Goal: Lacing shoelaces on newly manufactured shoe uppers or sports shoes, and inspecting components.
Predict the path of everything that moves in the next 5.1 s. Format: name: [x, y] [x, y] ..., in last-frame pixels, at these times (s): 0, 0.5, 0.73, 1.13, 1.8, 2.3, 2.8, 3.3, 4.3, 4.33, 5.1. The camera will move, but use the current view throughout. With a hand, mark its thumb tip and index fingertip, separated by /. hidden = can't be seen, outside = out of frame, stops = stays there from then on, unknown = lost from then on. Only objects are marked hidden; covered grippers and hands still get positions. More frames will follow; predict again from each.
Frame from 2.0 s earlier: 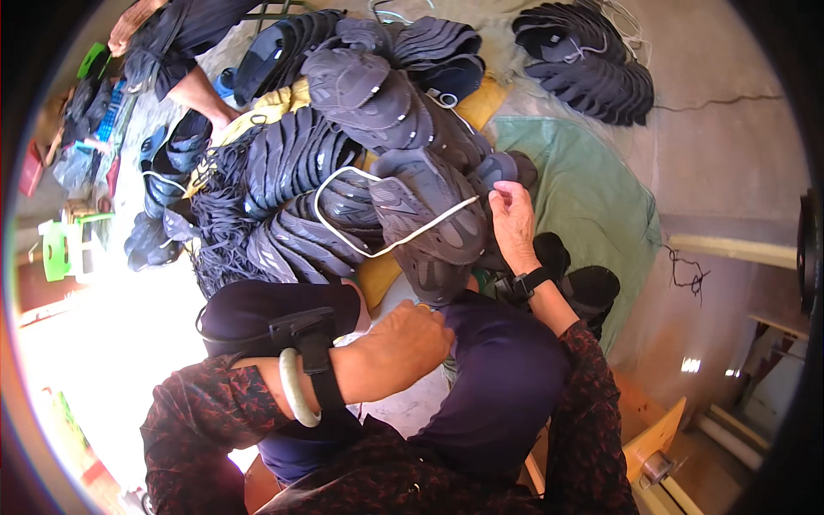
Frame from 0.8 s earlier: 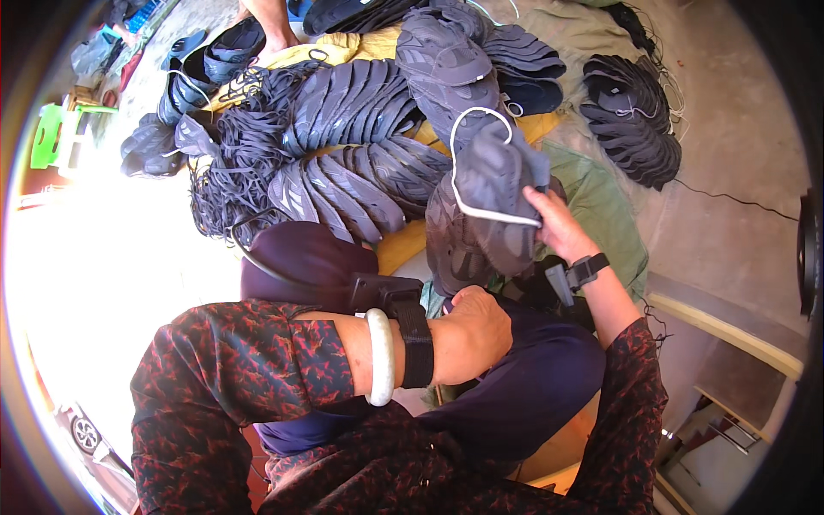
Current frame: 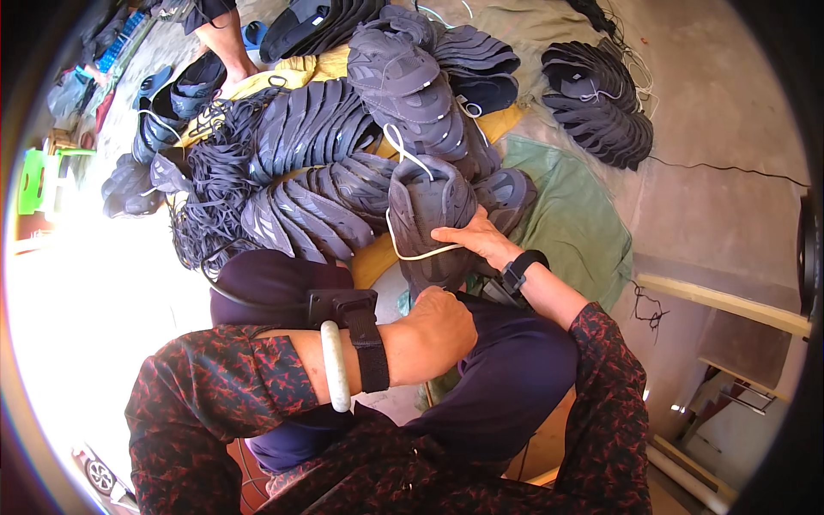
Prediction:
stack of grey mesh shoe uppers: [430, 212] [429, 211] [425, 212] [414, 213] [413, 215] [415, 209] [411, 186] [427, 174] [734, 334] [728, 329] [501, 375]
white string: [390, 229] [394, 232] [395, 242] [395, 261] [391, 275] [392, 265] [375, 250] [333, 214] [450, 322] [452, 346] [362, 403]
left hand: [436, 341]/[436, 336] [430, 341]/[438, 333] [431, 340]/[438, 332] [430, 344]/[438, 334] [432, 344]/[438, 334] [431, 300]/[437, 289] [459, 265]/[454, 246] [255, 30]/[257, 17] [356, 232]/[397, 255] [325, 233]/[374, 260] [326, 418]/[326, 392]
right hand: [435, 235]/[467, 208] [431, 236]/[482, 207] [429, 247]/[478, 206] [423, 252]/[461, 196] [424, 250]/[472, 189] [428, 247]/[479, 198] [426, 207]/[448, 166] [468, 113]/[447, 90] [795, 284]/[783, 258] [789, 288]/[777, 260] [581, 372]/[569, 299]

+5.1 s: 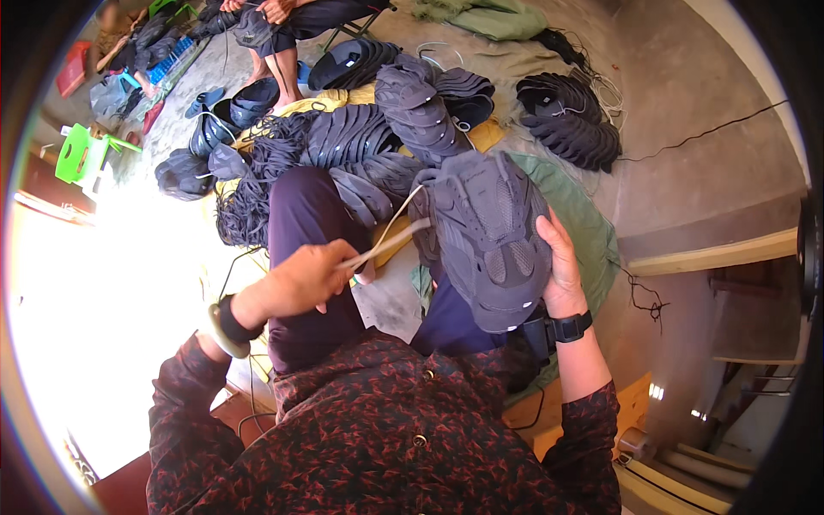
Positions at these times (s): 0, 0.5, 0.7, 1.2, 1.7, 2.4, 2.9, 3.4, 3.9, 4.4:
stack of grey mesh shoe uppers: [487, 238] [479, 245] [474, 244] [477, 249] [469, 227] [460, 226] [450, 222] [441, 250] [437, 254] [415, 259]
white string: [386, 242] [409, 267] [409, 267] [409, 267] [409, 267] hidden hidden hidden hidden hidden
long stack of dark shoe uppers: [525, 360] [525, 360] [525, 360] [525, 360] [525, 360] [525, 360] [525, 360] [536, 330] stops
left hand: [355, 273]/[357, 261] [457, 186]/[456, 163] [470, 170]/[461, 158] [478, 180]/[465, 167] [463, 181]/[451, 170] [434, 173]/[426, 160] [428, 165]/[418, 160] [424, 166]/[413, 160] [422, 160]/[415, 167] [400, 154]/[396, 162]
right hand: [541, 218]/[526, 191] [523, 263]/[523, 222] [516, 264]/[517, 223] [497, 253]/[543, 203] [432, 278]/[489, 210] [421, 274]/[476, 206] [441, 273]/[496, 215] [544, 310]/[563, 284] [530, 320]/[537, 295] [539, 332]/[543, 323]

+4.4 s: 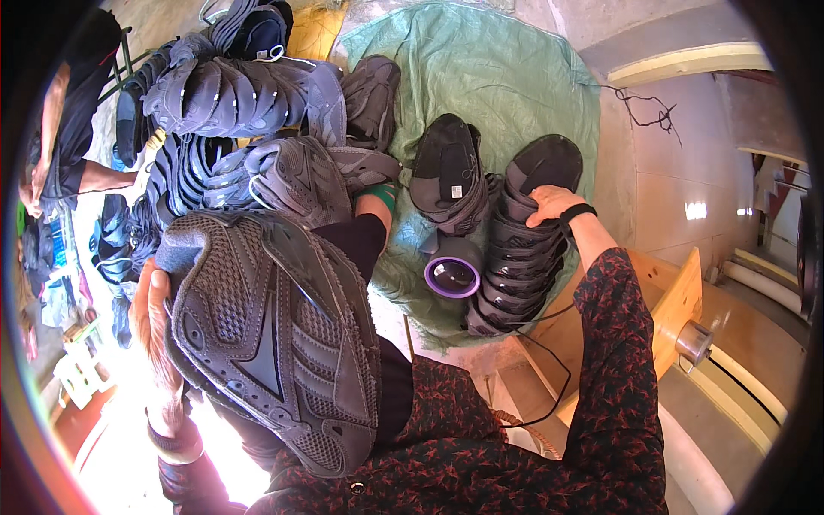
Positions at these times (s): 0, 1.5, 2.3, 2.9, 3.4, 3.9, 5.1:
stack of grey mesh shoe uppers: [273, 335] [277, 336] [280, 332] [277, 334] [276, 331] [285, 324] [292, 332]
long stack of dark shoe uppers: [525, 238] [531, 259] [531, 259] [531, 259] [531, 259] [531, 259] hidden
short stack of dark shoe uppers: [448, 173] [448, 172] [490, 180] [490, 182] [490, 179] [493, 178] hidden
left hand: [147, 269]/[169, 251] [158, 270]/[172, 250] [153, 263]/[188, 250] [151, 265]/[186, 248] [157, 267]/[187, 244] [160, 261]/[185, 235] [228, 272]/[233, 269]
right hand: [532, 226]/[533, 206] [463, 209]/[463, 210] [505, 221]/[494, 215] [501, 224]/[490, 218] [498, 221]/[486, 211] [432, 222]/[429, 198] [348, 364]/[322, 361]

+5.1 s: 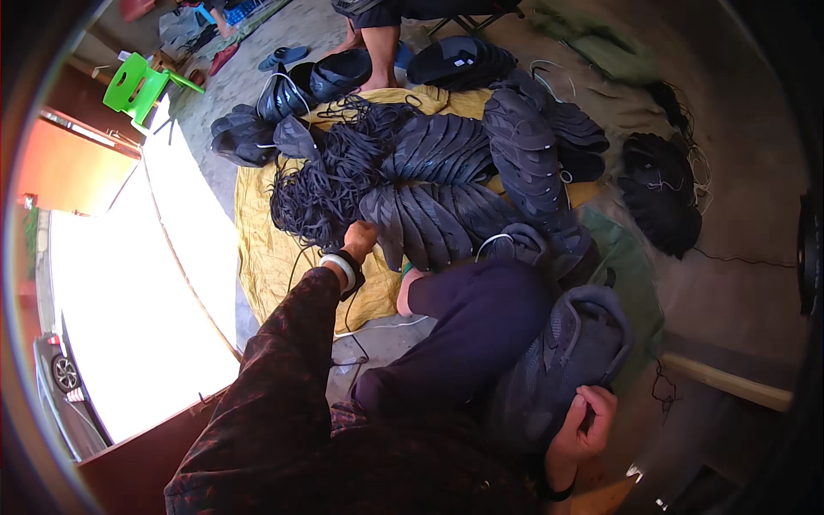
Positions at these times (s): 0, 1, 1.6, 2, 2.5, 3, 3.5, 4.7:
stack of grey mesh shoe uppers: [566, 367] [580, 355] [575, 349] [560, 355] stops
black shoelace: hidden [341, 189] [361, 187] [426, 240] [525, 358] [541, 453] [486, 426] [517, 429]
left hand: [374, 231]/[375, 233] [349, 184]/[349, 188] [363, 185]/[369, 194] [452, 263]/[463, 268] [543, 356]/[531, 357] [515, 467]/[520, 459] [386, 402]/[389, 398] [355, 358]/[355, 353]
right hand: [580, 398]/[582, 390] [581, 393]/[585, 387] [579, 389]/[582, 381] [566, 391]/[569, 379] [555, 402]/[541, 380] [629, 414]/[610, 420] [665, 415]/[657, 408] [677, 456]/[672, 448]

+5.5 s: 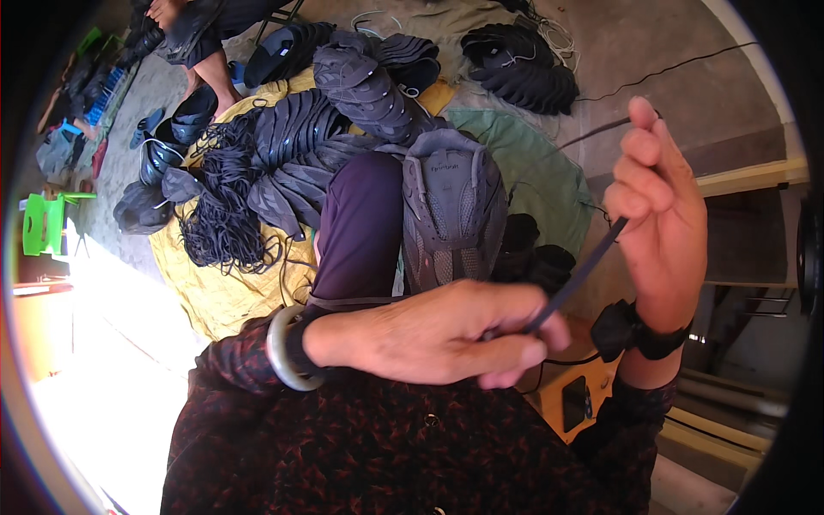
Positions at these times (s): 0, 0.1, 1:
black shoelace: [577, 277] [542, 283] [455, 249]
left hand: [533, 360]/[550, 341] [451, 372]/[472, 371] [311, 265]/[312, 263]
right hand: [668, 133]/[630, 103] [673, 142]/[649, 116] [609, 195]/[596, 193]

